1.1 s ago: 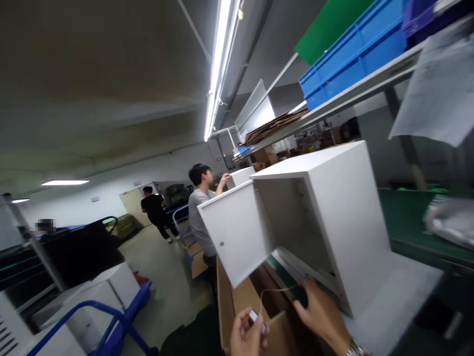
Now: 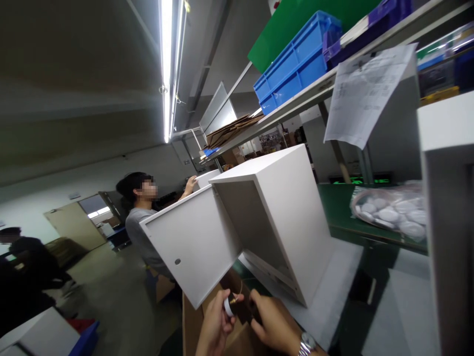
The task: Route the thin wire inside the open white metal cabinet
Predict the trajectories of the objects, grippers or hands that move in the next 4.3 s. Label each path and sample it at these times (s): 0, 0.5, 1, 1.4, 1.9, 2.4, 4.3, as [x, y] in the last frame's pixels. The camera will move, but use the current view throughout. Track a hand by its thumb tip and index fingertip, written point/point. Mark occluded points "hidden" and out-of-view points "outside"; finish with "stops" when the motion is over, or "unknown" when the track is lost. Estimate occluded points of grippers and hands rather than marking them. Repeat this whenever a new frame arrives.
thin yellow wire with small white module: [233, 302] [239, 305] [238, 292] [244, 297] [253, 291] [262, 277] [253, 274]
right hand: [256, 322]/[249, 307] [265, 297]/[257, 290] [266, 297]/[260, 286] [263, 306]/[255, 281] [271, 295]/[263, 283] [258, 319]/[259, 325] [269, 277]/[259, 292]

